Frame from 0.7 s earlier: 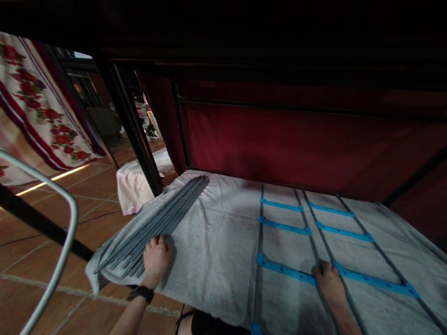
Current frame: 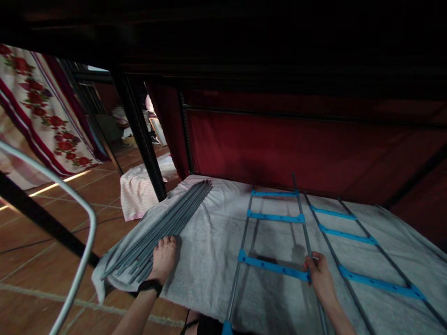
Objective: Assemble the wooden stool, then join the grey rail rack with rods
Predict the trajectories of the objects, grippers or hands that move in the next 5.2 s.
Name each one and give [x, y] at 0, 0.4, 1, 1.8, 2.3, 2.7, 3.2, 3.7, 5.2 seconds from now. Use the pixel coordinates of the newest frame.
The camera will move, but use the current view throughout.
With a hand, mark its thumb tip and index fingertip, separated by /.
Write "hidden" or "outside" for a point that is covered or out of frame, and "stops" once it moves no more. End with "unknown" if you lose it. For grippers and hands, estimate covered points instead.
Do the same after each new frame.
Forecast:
grey rack side frame with blue rungs: [275, 244] [232, 236] [219, 235] stops
grey rack side frame with blue rungs: [364, 260] [364, 260] [364, 260] [365, 258] [357, 254] [338, 262] [292, 249] [280, 249] [281, 251]
long grey metal rod: hidden hidden hidden hidden hidden [199, 235] [209, 241] [211, 250] [277, 272]
right hand: [304, 255]/[308, 254] [258, 244]/[259, 244] [243, 247]/[241, 244] [353, 296]/[355, 288] [337, 284]/[329, 279] [318, 299]/[314, 289] [271, 285]/[268, 276] [253, 289]/[249, 276] unknown

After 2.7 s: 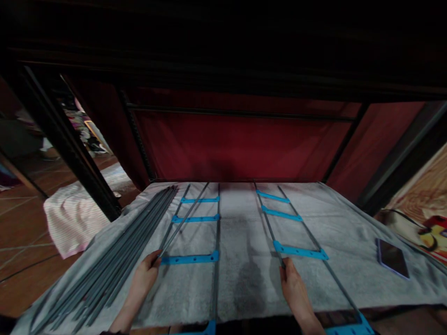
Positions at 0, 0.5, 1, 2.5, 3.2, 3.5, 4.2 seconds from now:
grey rack side frame with blue rungs: [291, 234] [257, 233] [249, 237] stops
long grey metal rod: [166, 247] [176, 252] [179, 260] [249, 259] [251, 239] [228, 248] [198, 267]
left hand: [160, 258]/[164, 253] [174, 264]/[175, 261] [178, 274]/[180, 268] [247, 278]/[248, 281] [200, 260]/[201, 245] [212, 261]/[220, 247] [196, 273]/[201, 264]
right hand: [282, 269]/[278, 262] [244, 271]/[241, 265] [229, 282]/[225, 271] unknown

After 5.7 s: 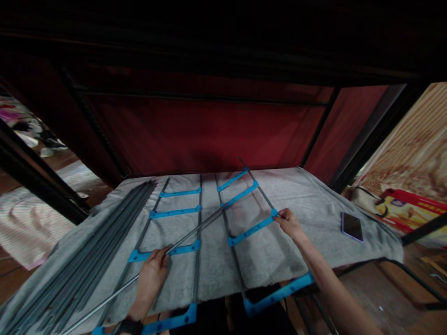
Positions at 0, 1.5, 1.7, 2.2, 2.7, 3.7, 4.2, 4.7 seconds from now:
left hand: [166, 254]/[169, 248] [270, 198]/[271, 205] stops
right hand: [273, 215]/[278, 216] [271, 217]/[268, 204] [274, 218]/[272, 220] [271, 216]/[270, 224] [269, 215]/[275, 226] [279, 228]/[278, 237] [275, 226]/[275, 234] unknown

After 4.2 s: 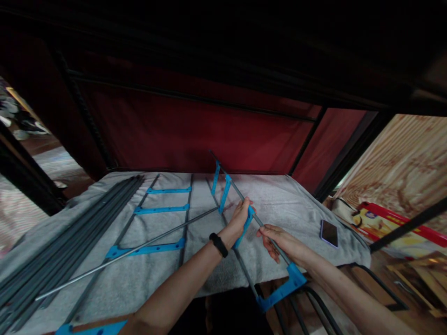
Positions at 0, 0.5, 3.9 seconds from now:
grey rack side frame with blue rungs: [235, 212] hidden [246, 209]
long grey metal rod: [148, 243] [146, 244] [163, 266]
left hand: [248, 199]/[252, 206] [175, 231]/[178, 226] [176, 265]/[187, 257]

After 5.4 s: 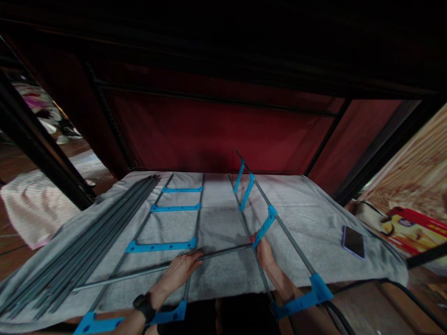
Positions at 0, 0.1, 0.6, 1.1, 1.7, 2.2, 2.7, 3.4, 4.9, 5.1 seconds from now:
grey rack side frame with blue rungs: hidden hidden hidden [261, 210] [269, 213] [270, 214] [269, 214] [271, 211] [264, 222] [263, 226]
long grey metal rod: [171, 265] [172, 264] [167, 265] [176, 262] [195, 262] [194, 262] [194, 261] [187, 265] [167, 259] [173, 257]
left hand: [200, 261]/[203, 257] [200, 260]/[205, 256] [201, 260]/[206, 256] [206, 261]/[212, 253] [191, 272]/[202, 258] [181, 274]/[188, 254] [168, 278]/[174, 264] [187, 269]/[192, 264] [158, 268]/[160, 269] [169, 260]/[174, 255]

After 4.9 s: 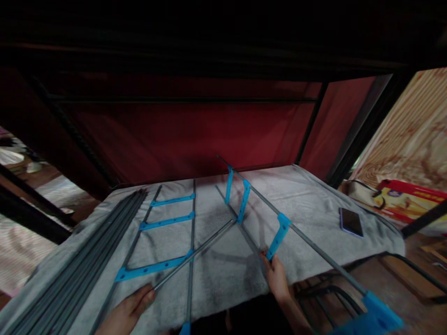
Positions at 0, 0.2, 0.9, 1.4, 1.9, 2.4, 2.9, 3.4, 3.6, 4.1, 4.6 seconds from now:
grey rack side frame with blue rungs: [261, 221] [261, 225] [262, 225] [263, 224] [265, 223] [264, 223] [263, 223] [267, 223] [274, 225] [274, 228] [273, 233]
long grey metal rod: [164, 280] [170, 277] [170, 276] [167, 276] [159, 271] [158, 268] [161, 265] [162, 262] [163, 261] [165, 255] [175, 253]
left hand: [154, 294]/[157, 293] [165, 281]/[171, 273] [172, 277]/[178, 270] [172, 277]/[179, 271] [173, 267]/[178, 262] [176, 259]/[179, 259] [184, 255]/[189, 249] [185, 253]/[190, 247] [187, 251]/[192, 246] [189, 246]/[194, 242] [187, 250]/[192, 245]
right hand: [263, 254]/[263, 255] [263, 261]/[262, 259] [265, 263]/[264, 259] [265, 262]/[263, 257] [265, 263]/[263, 258] [264, 263]/[262, 258] [263, 263]/[264, 255] [273, 277]/[275, 268] [262, 269]/[258, 255] [257, 226]/[255, 224] [282, 211]/[281, 209]

